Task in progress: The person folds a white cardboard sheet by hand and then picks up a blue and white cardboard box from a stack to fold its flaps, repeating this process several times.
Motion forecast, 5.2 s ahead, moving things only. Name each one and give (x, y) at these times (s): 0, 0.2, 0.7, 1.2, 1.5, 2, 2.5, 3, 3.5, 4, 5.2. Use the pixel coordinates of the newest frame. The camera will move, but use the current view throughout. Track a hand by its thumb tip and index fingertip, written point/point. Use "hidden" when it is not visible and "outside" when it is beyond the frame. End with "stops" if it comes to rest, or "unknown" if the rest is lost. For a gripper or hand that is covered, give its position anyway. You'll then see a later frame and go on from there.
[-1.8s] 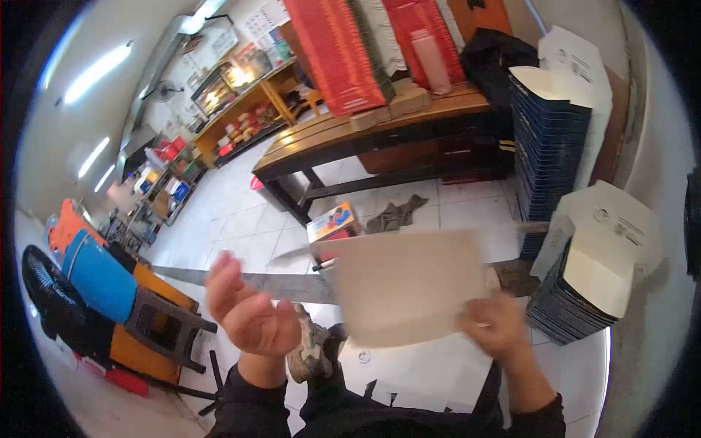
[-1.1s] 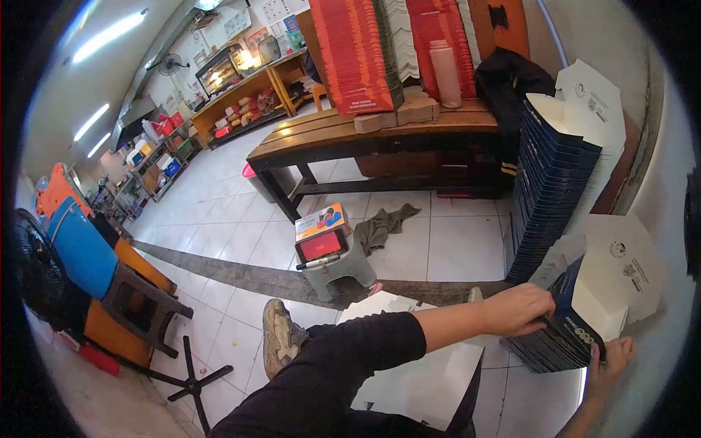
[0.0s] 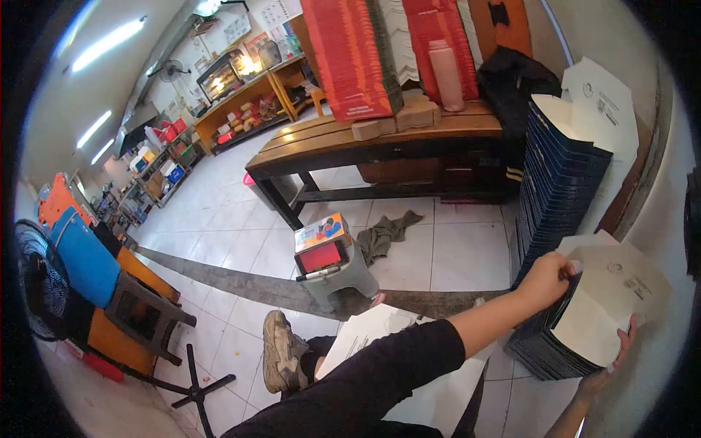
blue and white cardboard box: (600, 312) (600, 310) (599, 308) (585, 318) stops
blue and white cardboard box: (433, 389) (433, 389) (433, 389) (390, 387) (362, 393) (323, 404) (282, 366) (279, 327) (348, 367) (325, 375) (267, 346)
left hand: (563, 281)/(568, 271) (564, 279)/(568, 273) (524, 328)/(521, 296) (433, 354)/(449, 337) (402, 358)/(414, 351) (354, 369)/(343, 363) (302, 386)/(321, 346) (334, 390)/(351, 388) (350, 387)/(371, 366) (365, 380)/(375, 357) (325, 352)/(342, 341)
right hand: (620, 362)/(620, 330) (618, 359)/(622, 326) (619, 365)/(628, 331) (556, 386)/(582, 361) (452, 384)/(471, 351) (454, 396)/(461, 377) outside (356, 408)/(353, 402) (443, 380)/(449, 350) (374, 377)/(384, 370) (326, 378)/(342, 351)

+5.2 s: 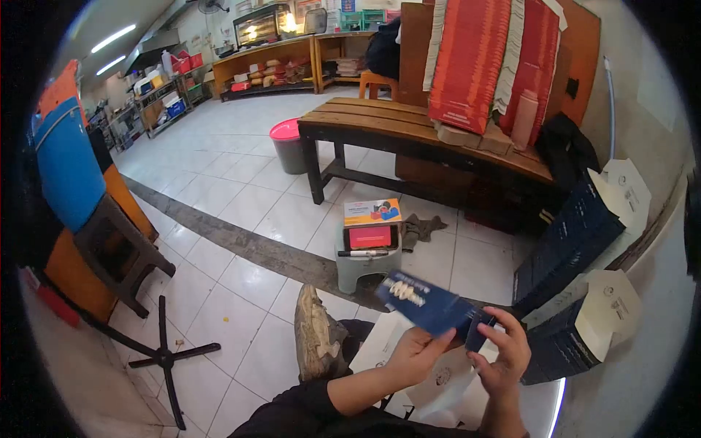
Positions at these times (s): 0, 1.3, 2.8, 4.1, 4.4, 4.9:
blue and white cardboard box: (444, 323) (467, 335) (614, 312) (600, 324) (602, 324) (602, 318)
left hand: (449, 331)/(463, 321) (447, 372)/(458, 342) (572, 315)/(579, 299) (576, 298)/(577, 296) (578, 300)/(582, 296) (584, 295)/(578, 291)
right hand: (468, 354)/(489, 326) (461, 368)/(466, 350) (611, 353)/(607, 347) (613, 355)/(609, 342) (612, 356)/(607, 344) (611, 350)/(608, 341)

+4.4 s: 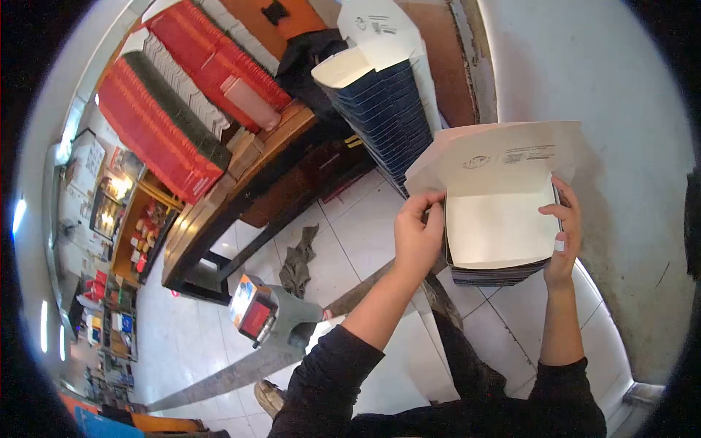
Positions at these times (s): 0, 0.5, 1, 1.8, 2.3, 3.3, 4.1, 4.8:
blue and white cardboard box: (499, 206) (495, 193) (489, 192) stops
blue and white cardboard box: (400, 367) (400, 367) (385, 370) (269, 393) (231, 372) (244, 324) (288, 341) (266, 368)
left hand: (440, 204)/(443, 193) (444, 190)/(438, 187) (381, 341)/(365, 314) (265, 414)/(277, 397) (271, 411)/(275, 398) (304, 401)/(304, 383) (308, 393)/(302, 376) (283, 411)/(270, 371)
right hand: (562, 232)/(543, 210) (554, 219)/(541, 204) (523, 295)/(525, 282) outside/(298, 414) (302, 402)/(282, 399) (316, 412)/(294, 412) (316, 380)/(297, 361) (303, 399)/(275, 382)

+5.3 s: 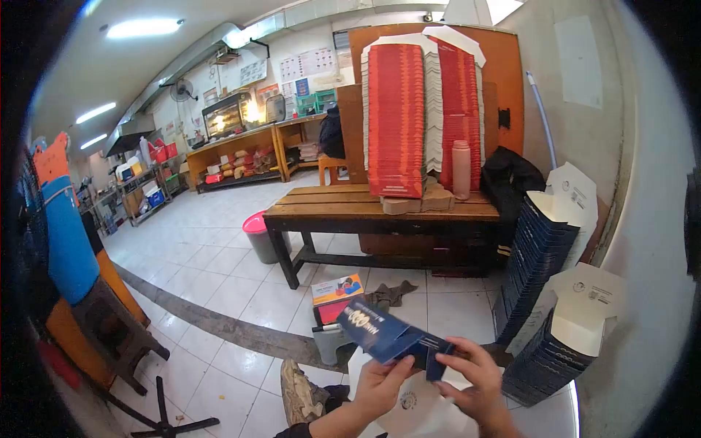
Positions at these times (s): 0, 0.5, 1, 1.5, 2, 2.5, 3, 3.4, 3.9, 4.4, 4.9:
blue and white cardboard box: (400, 350) (387, 347) (387, 371) (397, 377) (523, 319) (585, 301) (586, 308) (588, 315) (586, 317) (583, 318) (585, 311)
blue and white cardboard box: (438, 425) (438, 425) (438, 425) (438, 425) (438, 425) (438, 425) (438, 425) (438, 425) (438, 425) (438, 425) (456, 397)
left hand: (406, 364)/(412, 345) (421, 361)/(428, 355) (413, 393)/(420, 369) (419, 399)/(424, 369) (469, 355)/(479, 351) (540, 363)/(552, 342) (546, 356)/(552, 342) (547, 343)/(550, 331) (558, 322)/(564, 308) (562, 303)/(557, 306) (458, 364)/(450, 341)
right hand: (433, 385)/(441, 357) (444, 369)/(442, 354) (455, 433)/(437, 368) (437, 393)/(431, 375) (557, 376)/(557, 363) (594, 353)/(593, 345) (593, 352)/(596, 348) (603, 357)/(600, 353) (609, 348)/(604, 335) (604, 350)/(601, 342) (610, 364)/(608, 362)

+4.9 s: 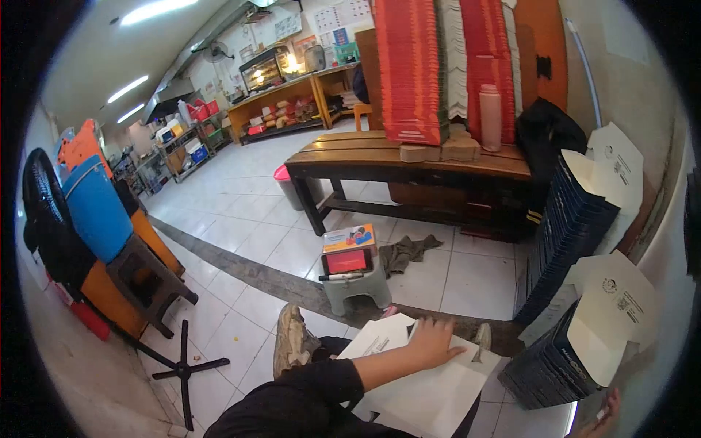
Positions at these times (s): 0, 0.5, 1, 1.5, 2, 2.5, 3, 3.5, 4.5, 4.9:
blue and white cardboard box: (425, 383) (427, 378) (432, 376) (388, 311) (405, 307) (424, 322) (421, 324) (466, 312) (459, 314) (465, 343)
left hand: (454, 341)/(450, 313) (437, 351)/(446, 339) (426, 354)/(429, 349) (360, 342)/(379, 329) (401, 366)/(415, 358) (389, 348)/(412, 341) (396, 351)/(406, 362) (406, 363)/(423, 357) (395, 373)/(396, 372) (387, 379)/(375, 373)
right hand: (609, 405)/(609, 398) (511, 388)/(526, 372) (464, 384)/(499, 365) (383, 411)/(377, 407) (417, 378)/(419, 368) (390, 382)/(398, 374) (403, 365)/(406, 363) (448, 383)/(452, 353) (478, 379)/(486, 354) (477, 342)/(488, 323)

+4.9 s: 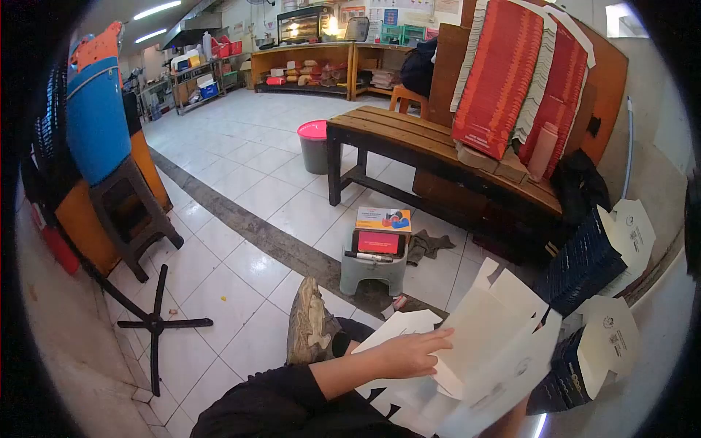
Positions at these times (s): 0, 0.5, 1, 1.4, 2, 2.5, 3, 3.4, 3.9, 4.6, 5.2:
blue and white cardboard box: (493, 345) (471, 320) (461, 323) (472, 341) (522, 328) (613, 343) (609, 355) (600, 356) (596, 357) (600, 354) (600, 348)
left hand: (434, 372)/(420, 366) (438, 326)/(449, 296) (455, 348)/(470, 334) (436, 370)/(455, 348) (456, 353)/(466, 353) (558, 360)/(576, 354) (564, 348)/(569, 348) (575, 333)/(585, 322) (586, 321)/(581, 320) (563, 362)/(585, 355) (462, 367)/(481, 351)
right hand: (522, 344)/(524, 330) (432, 397)/(460, 372) (459, 358)/(475, 346) (466, 370)/(473, 352) (522, 379)/(533, 366) (589, 384)/(595, 389) (615, 393)/(617, 378) (610, 392)/(610, 380) (608, 397)/(606, 384) (600, 397)/(605, 385) (549, 408)/(560, 402)

